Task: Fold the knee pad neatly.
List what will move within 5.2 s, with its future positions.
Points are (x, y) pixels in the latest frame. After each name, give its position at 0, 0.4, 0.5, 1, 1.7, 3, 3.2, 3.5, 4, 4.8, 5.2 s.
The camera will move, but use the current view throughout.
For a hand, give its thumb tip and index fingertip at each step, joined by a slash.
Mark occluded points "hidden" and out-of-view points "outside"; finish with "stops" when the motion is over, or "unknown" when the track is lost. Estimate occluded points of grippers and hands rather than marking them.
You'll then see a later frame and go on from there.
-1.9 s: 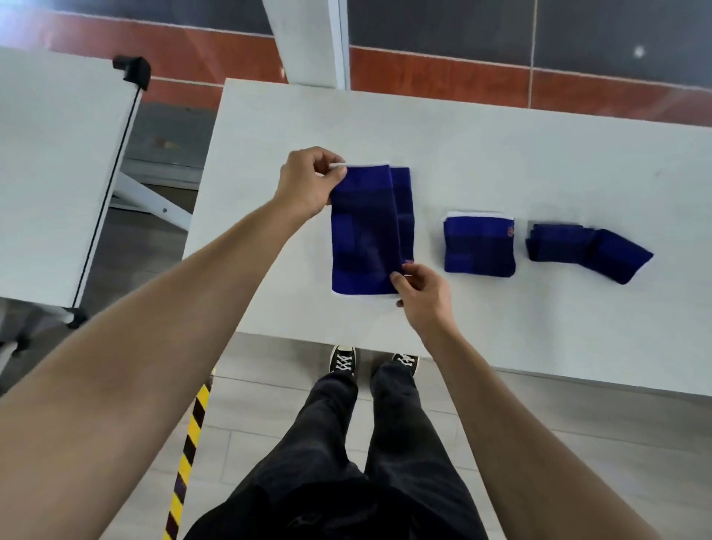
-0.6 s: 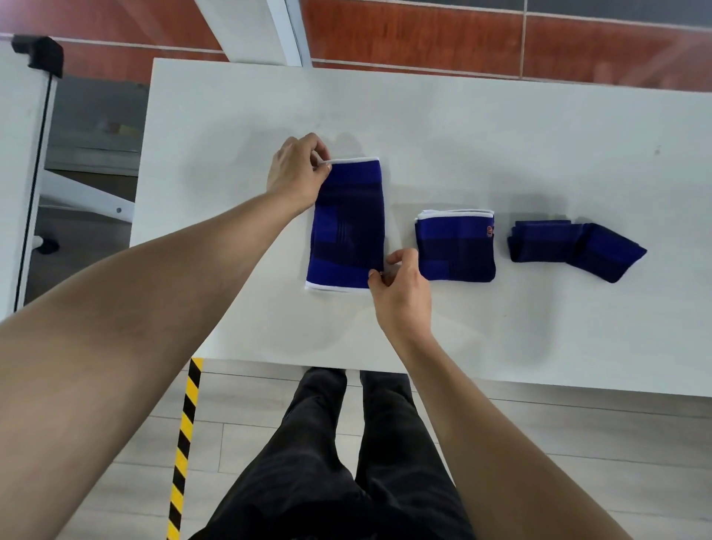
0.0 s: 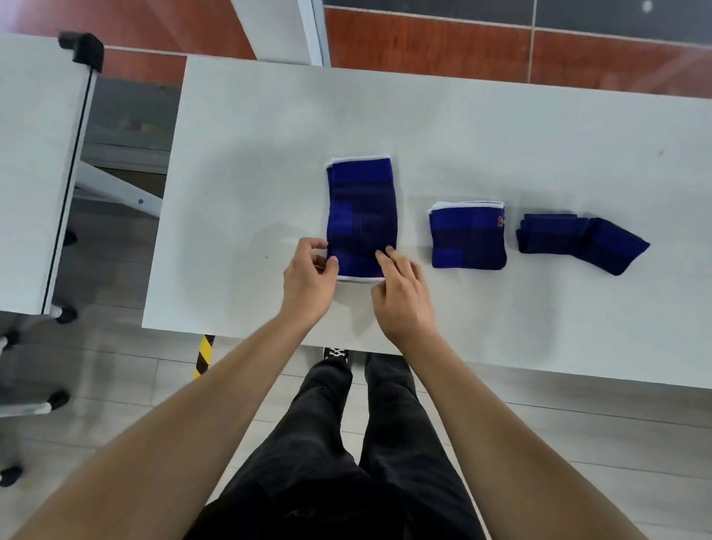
blue knee pad with white trim: (362, 218) (355, 241) (352, 248) (350, 268) (355, 275) (362, 264) (365, 257) (343, 257) stops
small dark blue folded pad: (550, 234) (550, 234) (550, 234) (550, 234) (550, 234) (550, 234) (550, 234) (550, 234) (550, 234) (557, 251) (556, 269)
small dark blue folded pad: (613, 246) (613, 246) (613, 246) (613, 246) (613, 246) (613, 246) (613, 246) (613, 246) (613, 246) (603, 250) (620, 270)
left hand: (330, 256)/(324, 244) (318, 279)/(326, 262) (317, 287)/(326, 273) (306, 307)/(327, 279) (323, 277)/(319, 297) (361, 273)/(366, 235) (359, 270)/(369, 232) (391, 247)/(398, 220) (547, 238)/(550, 210) (553, 258)/(558, 230) (553, 277)/(556, 252)
right hand: (384, 282)/(382, 253) (400, 302)/(394, 266) (392, 309)/(390, 267) (380, 314)/(369, 295) (386, 274)/(384, 294) (383, 285)/(387, 253) (388, 278)/(391, 246) (446, 263)/(448, 234) (579, 255)/(583, 225) (605, 253)/(623, 246) (631, 277)/(646, 265)

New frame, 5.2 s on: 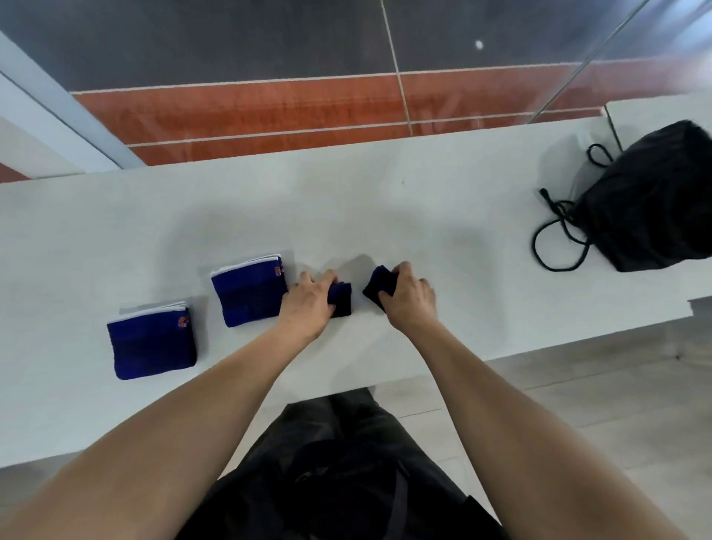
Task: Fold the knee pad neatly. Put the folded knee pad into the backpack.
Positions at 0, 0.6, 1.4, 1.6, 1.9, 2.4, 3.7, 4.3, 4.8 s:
small dark blue folded pad: (335, 298) (422, 273) (678, 259) outside outside (699, 182) (648, 202) (669, 199) (688, 196)
small dark blue folded pad: (382, 286) (482, 282) outside outside outside (693, 214) hidden hidden (688, 219)
black drawstring backpack: (651, 200) (651, 200) (651, 200) (651, 200) (651, 200) (651, 200) (651, 200) (608, 218) (581, 216)
left hand: (333, 306)/(332, 284) (421, 275)/(424, 253) (671, 255)/(675, 239) (707, 214)/(705, 204) outside (683, 184)/(686, 169) (640, 236)/(636, 203) (681, 210)/(673, 204) (682, 179)/(682, 169)
right hand: (387, 290)/(398, 277) (490, 290)/(505, 276) (708, 282)/outside outside outside (681, 226)/(664, 210) (673, 219)/(663, 199) outside/(696, 188) outside

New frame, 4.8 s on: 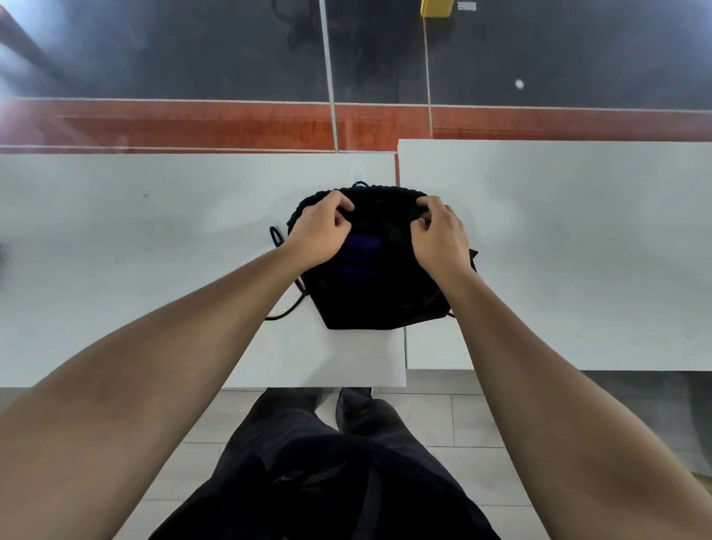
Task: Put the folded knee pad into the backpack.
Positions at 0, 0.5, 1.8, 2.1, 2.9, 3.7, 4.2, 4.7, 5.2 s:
left hand: (342, 224)/(353, 214) (258, 234)/(264, 221) outside outside outside outside outside outside outside
right hand: (421, 221)/(417, 203) (316, 216)/(310, 203) outside outside outside outside outside outside outside

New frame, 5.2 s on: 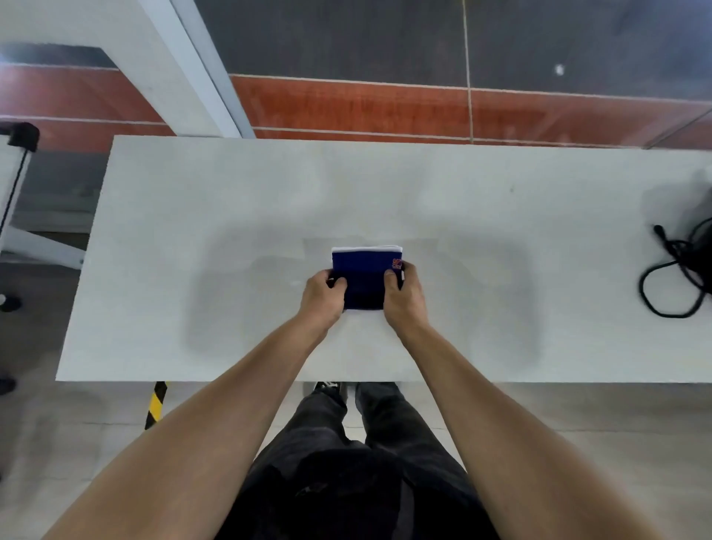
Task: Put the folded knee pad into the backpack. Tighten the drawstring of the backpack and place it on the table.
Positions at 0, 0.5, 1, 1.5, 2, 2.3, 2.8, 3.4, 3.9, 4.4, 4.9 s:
blue knee pad with white trim: (366, 277) (480, 302) outside outside outside outside outside outside outside outside outside
blue knee pad with white trim: (366, 281) (465, 296) (656, 371) outside outside outside outside outside hidden hidden hidden
left hand: (341, 279)/(348, 274) (444, 283)/(429, 258) (661, 359)/(650, 330) outside outside outside outside outside outside outside outside
right hand: (393, 272)/(393, 264) (505, 300)/(498, 291) (711, 388)/(700, 370) outside outside outside outside outside outside outside outside

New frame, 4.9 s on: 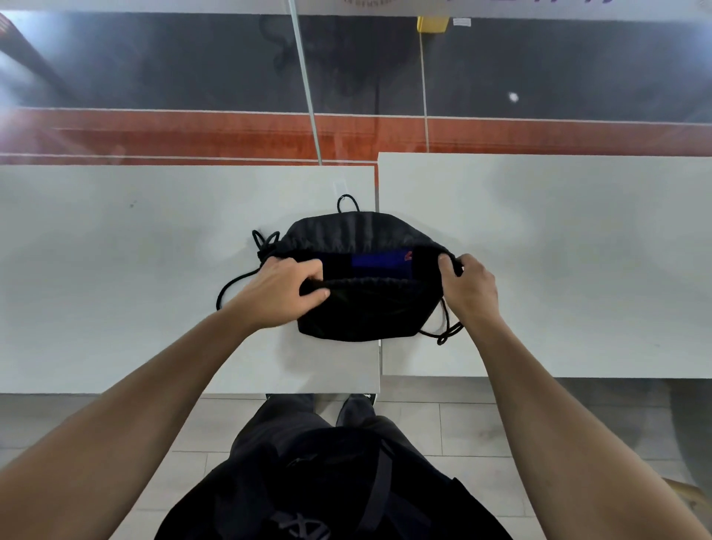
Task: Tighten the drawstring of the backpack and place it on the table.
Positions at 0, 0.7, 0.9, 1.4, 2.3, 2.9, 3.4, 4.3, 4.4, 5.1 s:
black drawstring backpack: (362, 277) (364, 275) (358, 280) (352, 289) (340, 255) (339, 257) (337, 257) (364, 321) (390, 377) outside
left hand: (327, 293)/(313, 291) (293, 261)/(285, 245) (282, 239)/(259, 260) (148, 234)/(149, 264) (268, 165)/(259, 200) (213, 176)/(208, 213) (284, 229)/(269, 206) (364, 256)/(366, 274) (398, 295)/(399, 312) outside
right hand: (448, 255)/(450, 274) (481, 208)/(482, 244) (493, 201)/(485, 236) (537, 241)/(536, 262) (396, 179)/(433, 214) (450, 177)/(460, 211) (399, 203)/(408, 198) (427, 361)/(416, 376) (460, 415)/(444, 423) outside

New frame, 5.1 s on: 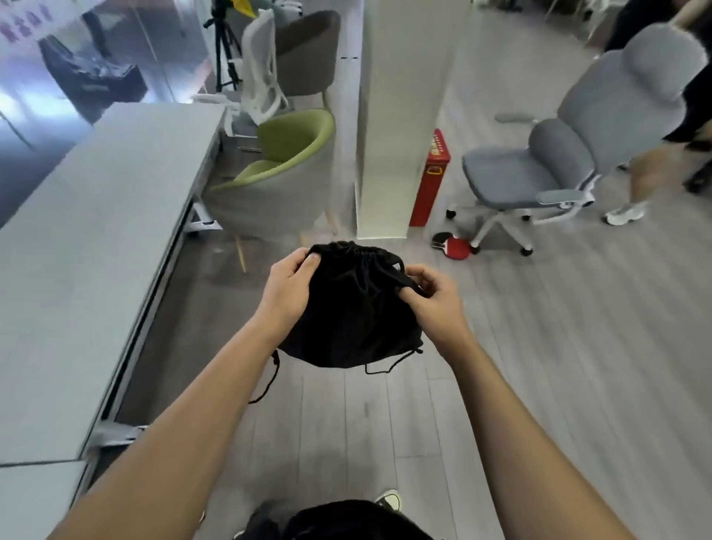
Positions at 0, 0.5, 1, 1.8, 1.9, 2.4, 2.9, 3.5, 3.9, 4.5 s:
black drawstring backpack: (353, 305) (597, 311) outside outside outside outside outside outside outside outside
left hand: (326, 256)/(336, 267) (595, 253)/(602, 266) outside outside outside outside outside outside outside outside
right hand: (403, 288)/(403, 277) (664, 312)/(678, 301) outside outside outside outside outside outside outside outside

